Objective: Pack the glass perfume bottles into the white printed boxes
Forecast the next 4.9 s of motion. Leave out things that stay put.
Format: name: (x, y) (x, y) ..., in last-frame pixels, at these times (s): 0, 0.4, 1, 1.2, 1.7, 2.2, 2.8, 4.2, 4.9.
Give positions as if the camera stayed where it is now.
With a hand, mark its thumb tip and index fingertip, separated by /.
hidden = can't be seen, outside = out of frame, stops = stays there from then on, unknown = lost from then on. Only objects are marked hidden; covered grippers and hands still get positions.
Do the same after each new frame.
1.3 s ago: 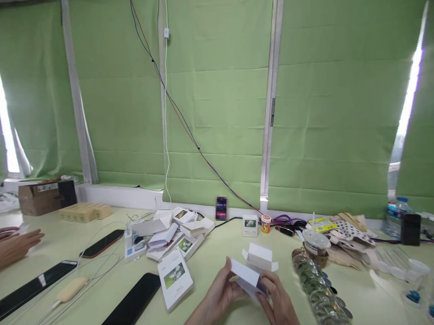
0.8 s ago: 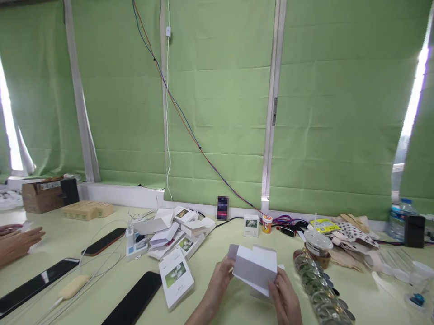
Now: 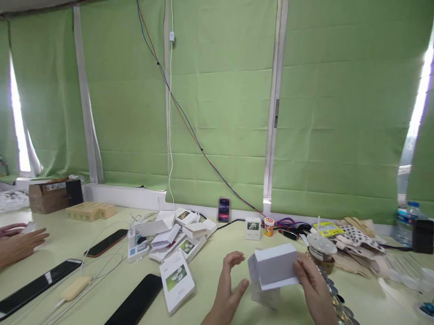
white cardboard insert: (275, 267) (270, 281) (269, 256) (270, 261) (268, 260) (268, 266) (260, 268) (259, 268) hidden
white printed box: (264, 293) (263, 259) (266, 289) (264, 289) (263, 292) (265, 293) (260, 290) (260, 284) (269, 293)
left hand: (245, 277)/(243, 259) (262, 295)/(250, 280) (260, 287)/(253, 255) (256, 289)/(254, 263) (257, 293)/(249, 268) (257, 294)/(257, 273) (253, 291)/(254, 269) (252, 287)/(248, 265) (265, 302)/(267, 288)
right hand: (294, 263)/(287, 258) (287, 275)/(274, 269) (280, 247)/(275, 250) (277, 250)/(274, 256) (281, 252)/(276, 257) (277, 254)/(272, 261) (268, 273)/(258, 272) (273, 279)/(269, 264) (282, 274)/(260, 272)

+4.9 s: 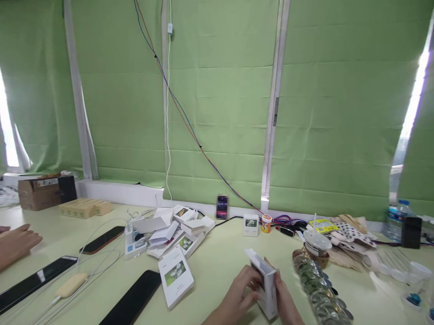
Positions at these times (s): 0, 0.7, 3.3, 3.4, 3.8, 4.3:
white printed box: (266, 287) (255, 272) (248, 265) stops
round glass perfume bottle: (336, 316) (336, 316) (276, 314) (277, 316) (272, 314) (266, 304)
left hand: (262, 296)/(264, 282) (253, 280)/(247, 266) outside/(276, 311) outside/(276, 311) (278, 317)/(274, 302) (267, 296)/(273, 290)
right hand: (279, 269)/(258, 267) (269, 272)/(269, 260) unknown

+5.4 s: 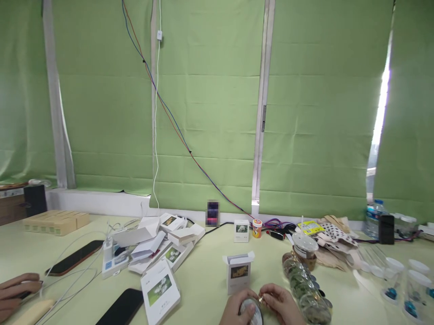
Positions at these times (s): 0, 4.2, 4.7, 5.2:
left hand: (257, 305)/(258, 303) (252, 304)/(256, 304) (255, 312)/(260, 314) (252, 300)/(255, 301)

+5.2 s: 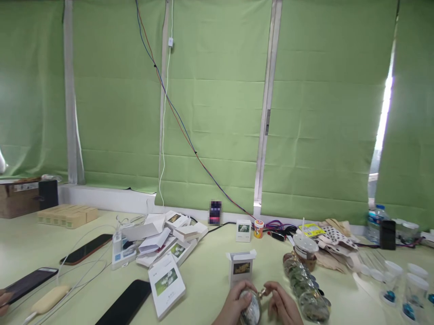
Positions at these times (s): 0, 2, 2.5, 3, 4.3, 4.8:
round glass perfume bottle: (250, 307) (260, 306) (261, 310) hidden (262, 306) (263, 310)
gold bottle cap: hidden hidden (274, 276) (271, 279) (263, 283) (264, 285)
left hand: (254, 294)/(256, 295) (265, 315)/(257, 297) (263, 316)/(260, 287) unknown

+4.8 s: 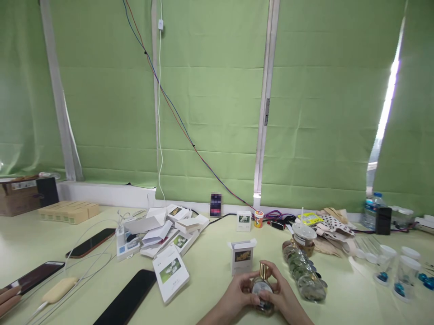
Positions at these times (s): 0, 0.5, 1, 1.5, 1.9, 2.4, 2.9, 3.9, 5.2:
white printed box: (242, 258) (242, 258) (242, 258) (242, 258) (246, 259) (254, 267) (254, 267) (253, 266) (251, 269)
round glass perfume bottle: (262, 292) (260, 285) (270, 293) (270, 293) (269, 286) (265, 245) (261, 264) (253, 260) hidden
gold bottle cap: (263, 270) (263, 271) (274, 274) (272, 277) (272, 276) (281, 244) (278, 259) (264, 259) hidden
left hand: (264, 306)/(264, 274) (265, 297)/(260, 280) (267, 301)/(264, 296) (245, 272)/(243, 263) (237, 269)/(236, 245) (245, 274)/(249, 258) unknown
right hand: (261, 291)/(260, 263) (267, 281)/(263, 256) (269, 277)/(267, 266) (266, 293)/(261, 267) (275, 287)/(264, 265) (272, 250)/(278, 239) (269, 266)/(273, 253) (265, 265)/(259, 252) (269, 263)/(266, 253)

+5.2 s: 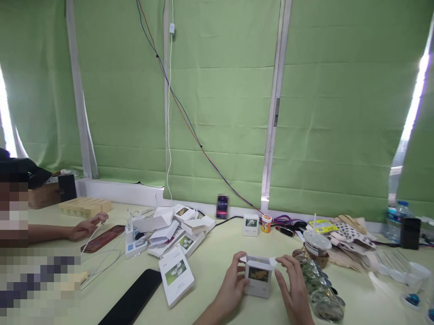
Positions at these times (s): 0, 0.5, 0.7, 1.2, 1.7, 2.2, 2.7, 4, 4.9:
white printed box: (258, 277) (258, 278) (258, 280) (256, 281) (258, 280) (258, 281) (267, 295) (262, 289) (250, 273)
left hand: (248, 282)/(247, 258) (248, 277)/(254, 264) (248, 279)/(252, 264) (252, 279)/(245, 264) (252, 279)/(249, 268) (252, 280)/(250, 267) (265, 304)/(260, 281) (266, 315)/(263, 271) (256, 290)/(248, 259)
right hand: (279, 272)/(275, 261) (271, 272)/(265, 266) (272, 274)/(265, 268) (269, 288)/(267, 291) (271, 278)/(273, 276) (271, 276)/(270, 267) (279, 267)/(272, 271) (268, 273)/(260, 259) (258, 286)/(255, 261)

